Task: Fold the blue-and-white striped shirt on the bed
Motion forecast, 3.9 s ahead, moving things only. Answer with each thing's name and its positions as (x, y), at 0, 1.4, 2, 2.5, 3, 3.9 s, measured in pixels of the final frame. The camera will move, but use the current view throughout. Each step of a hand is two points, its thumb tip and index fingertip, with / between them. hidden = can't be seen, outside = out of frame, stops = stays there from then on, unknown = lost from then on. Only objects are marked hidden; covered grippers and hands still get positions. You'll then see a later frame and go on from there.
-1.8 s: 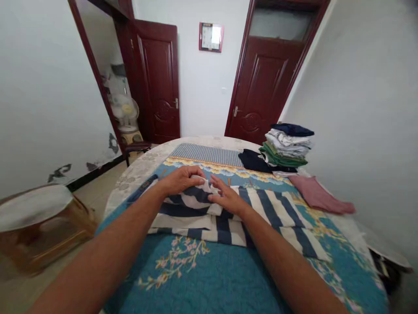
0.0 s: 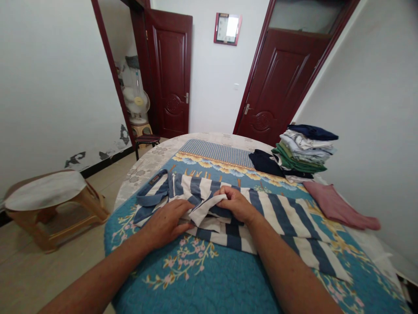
left hand: (193, 225)/(196, 212) (199, 207)/(199, 211) (201, 203)/(202, 196) (188, 210)/(196, 211) (195, 188)/(194, 188) (173, 178)/(172, 176)
right hand: (216, 206)/(224, 200) (228, 213)/(222, 211) (234, 202)/(237, 209) (232, 204)/(235, 209) (233, 200)/(233, 203) (238, 204)/(236, 201)

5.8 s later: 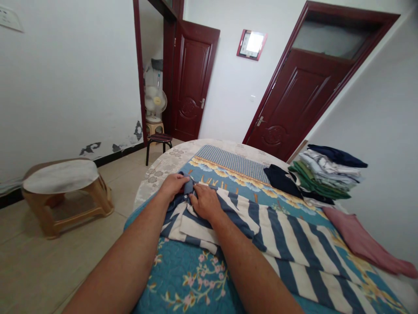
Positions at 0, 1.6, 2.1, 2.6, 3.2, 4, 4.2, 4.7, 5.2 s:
blue-and-white striped shirt: (245, 229) (241, 228) (240, 226) (240, 229) (240, 228) (234, 221) (236, 220) (233, 218) (231, 219)
left hand: (188, 177)/(187, 180) (209, 191)/(209, 188) (212, 190)/(213, 190) (213, 190)/(211, 193) (214, 184)/(212, 187) (214, 181)/(211, 184) (232, 197)/(232, 193) (234, 205)/(229, 190) (233, 199)/(225, 183)
right hand: (190, 195)/(191, 187) (262, 211)/(261, 205) (260, 204)/(259, 206) (257, 206)/(255, 202) (257, 200)/(256, 200) (249, 209)/(247, 201) (249, 210)/(251, 198) (280, 220)/(285, 211) (319, 223)/(327, 221)

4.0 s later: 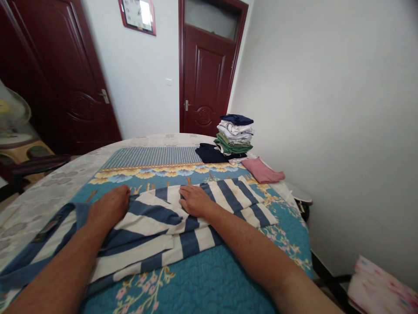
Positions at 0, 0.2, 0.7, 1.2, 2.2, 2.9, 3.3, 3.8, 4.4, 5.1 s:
blue-and-white striped shirt: (170, 222) (170, 220) (168, 219) (167, 221) (170, 221) (194, 220) (188, 221) (162, 227) (159, 228) (177, 226)
left hand: (130, 193)/(129, 198) (154, 200)/(158, 195) (165, 205)/(159, 191) (162, 200)/(152, 187) (163, 201)/(154, 190) (161, 201)/(156, 193) (157, 199)/(155, 192) (146, 195)/(150, 194) (146, 196)/(149, 194) (163, 219)/(156, 204)
right hand: (180, 201)/(178, 193) (180, 202)/(181, 188) (210, 194)/(214, 182) (237, 179)/(242, 174) (240, 195)/(244, 186) (228, 223)/(222, 205) (226, 214)/(223, 207) (174, 210)/(179, 210) (188, 207)/(184, 195) (165, 231)/(174, 208)

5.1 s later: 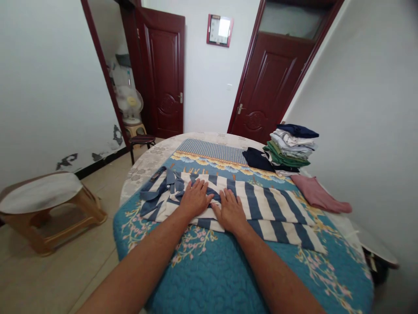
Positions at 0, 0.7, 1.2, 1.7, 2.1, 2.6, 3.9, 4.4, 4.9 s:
left hand: (212, 196)/(209, 183) (207, 198)/(205, 190) (202, 202)/(202, 191) (163, 194)/(163, 191) (163, 195)/(168, 195) (164, 195)/(164, 190) (169, 183)/(163, 188) (174, 175)/(167, 183) (173, 177)/(167, 181)
right hand: (213, 204)/(221, 192) (235, 213)/(241, 199) unknown

